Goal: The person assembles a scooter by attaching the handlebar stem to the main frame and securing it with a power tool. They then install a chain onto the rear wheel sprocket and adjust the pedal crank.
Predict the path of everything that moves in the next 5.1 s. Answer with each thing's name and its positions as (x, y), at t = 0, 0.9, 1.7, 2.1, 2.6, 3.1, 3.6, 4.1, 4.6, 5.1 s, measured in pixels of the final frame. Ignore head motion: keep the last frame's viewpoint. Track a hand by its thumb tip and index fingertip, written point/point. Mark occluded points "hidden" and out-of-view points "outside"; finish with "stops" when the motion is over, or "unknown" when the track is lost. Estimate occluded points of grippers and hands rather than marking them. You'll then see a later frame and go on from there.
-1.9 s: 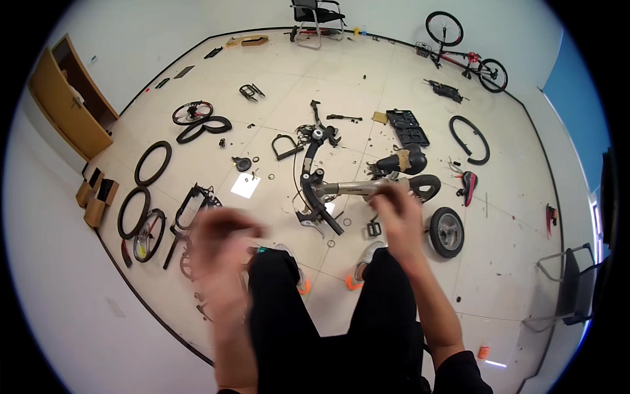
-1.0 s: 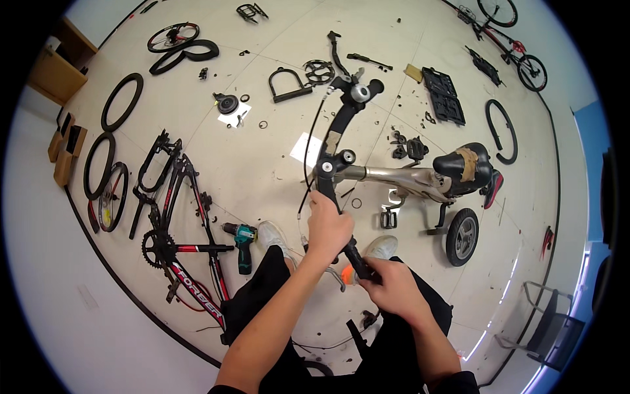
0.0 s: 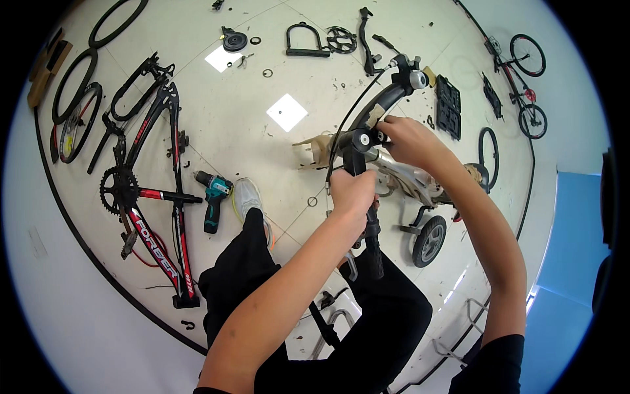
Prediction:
beige child's bike with black handlebar: (399, 175) (429, 183) (446, 191) (448, 200) (451, 207) (445, 211) (443, 210) (445, 211) (457, 229) (435, 198)
long metal stem bolt: hidden (415, 266) (381, 256) (378, 252) stops
left hand: (374, 175)/(371, 181) (369, 165)/(363, 172) (368, 167)/(360, 171) (359, 159)/(356, 162) (360, 138)/(352, 144) (353, 138)/(344, 145) (350, 134)/(337, 136) (347, 149)/(334, 154) (380, 152)/(358, 134) (353, 134)/(339, 118)
right hand: (390, 145)/(385, 134) (432, 275)/(429, 281) (391, 248)/(389, 248) (360, 231)/(355, 245) (357, 228)/(349, 239) (346, 235)/(335, 235) (342, 242)/(329, 230) (336, 250)/(325, 241) (365, 251)/(350, 245) (357, 249)/(335, 239)

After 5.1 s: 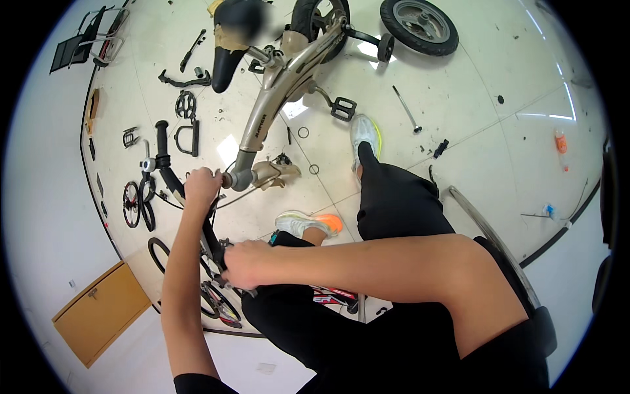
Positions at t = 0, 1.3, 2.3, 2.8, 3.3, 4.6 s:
beige child's bike with black handlebar: (279, 87) (278, 86) (279, 90) (275, 79) (265, 93) (260, 107)
left hand: (221, 171)/(209, 184) (207, 174)/(201, 184) (233, 181)/(216, 189) (231, 185)/(214, 187) (233, 188)/(225, 180) (300, 178)/(292, 178)
right hand: (226, 279)/(241, 268) (255, 139)/(254, 136) (256, 139)/(252, 138) (256, 135)/(247, 130) (265, 145)/(251, 132) (348, 115)/(349, 105)

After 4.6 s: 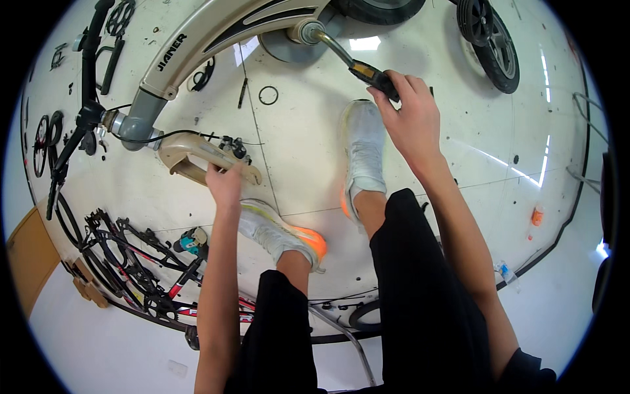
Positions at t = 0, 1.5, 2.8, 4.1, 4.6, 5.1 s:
beige child's bike with black handlebar: (222, 25) (203, 38) (204, 55) (213, 60) stops
small black folding tool: (446, 186) (446, 186) (446, 186) outside outside outside
left hand: (242, 162)/(230, 157) (218, 178)/(214, 172) (221, 174)/(216, 168) (275, 223)/(227, 216) stops
right hand: (378, 94)/(389, 81) (358, 119)/(371, 106) outside outside outside outside

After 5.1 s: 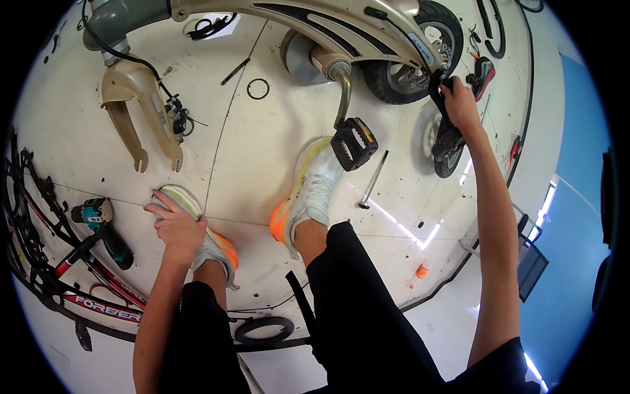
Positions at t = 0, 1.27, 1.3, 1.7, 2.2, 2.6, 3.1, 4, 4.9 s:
small black folding tool: (448, 86) (434, 91) (434, 91) (434, 73) (435, 76) (439, 64) (423, 70) (438, 68) (420, 104)
right hand: (443, 86)/(451, 84) (437, 65)/(440, 80) (436, 65)/(440, 79) (444, 58)/(432, 65) (439, 59)/(430, 71) (439, 53)/(428, 49) (423, 57)/(416, 63) (429, 60)/(430, 71) (406, 94)/(406, 96)

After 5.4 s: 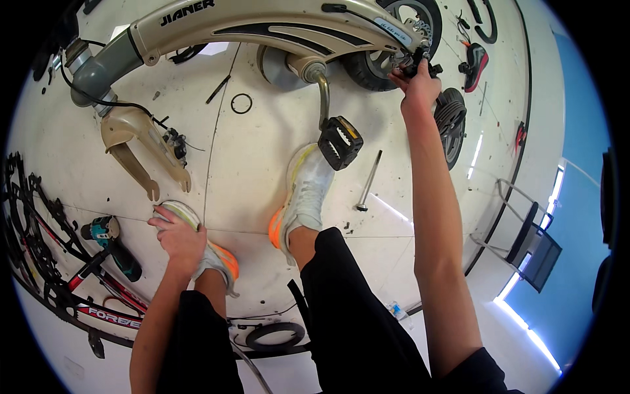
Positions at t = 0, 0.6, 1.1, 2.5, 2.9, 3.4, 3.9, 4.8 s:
small black folding tool: (417, 69) (418, 63) (430, 57) (418, 58) (413, 60) (386, 148) (399, 169) (356, 188)
right hand: (423, 59)/(415, 66) (419, 56)/(414, 67) (430, 48)/(419, 60) (414, 50)/(405, 69) (417, 46)/(409, 58) (375, 148)/(376, 153) (390, 171)/(391, 169) (353, 185)/(360, 184)

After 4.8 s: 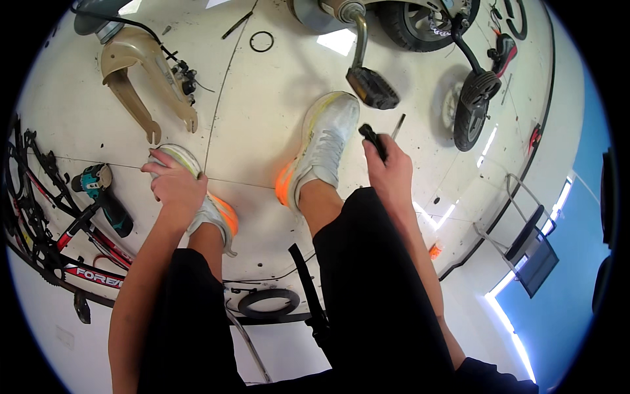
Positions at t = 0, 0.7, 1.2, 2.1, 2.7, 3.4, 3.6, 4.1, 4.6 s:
small black folding tool: (373, 141) (394, 155) (364, 166) (423, 135) (386, 157) (408, 84) (364, 75) (324, 57) (174, 64)
left hand: (196, 174)/(150, 148) (194, 180)/(144, 154) (198, 173)/(149, 149) (204, 181)/(153, 171) (204, 180)/(150, 177) stops
right hand: (372, 136)/(377, 138) (390, 156)/(394, 168) (366, 166)/(373, 168) (432, 132)/(443, 134) (402, 153)/(411, 155) (427, 74)/(418, 78) (385, 69)/(390, 67) (357, 52)/(367, 42) (349, 6)/(371, 3)

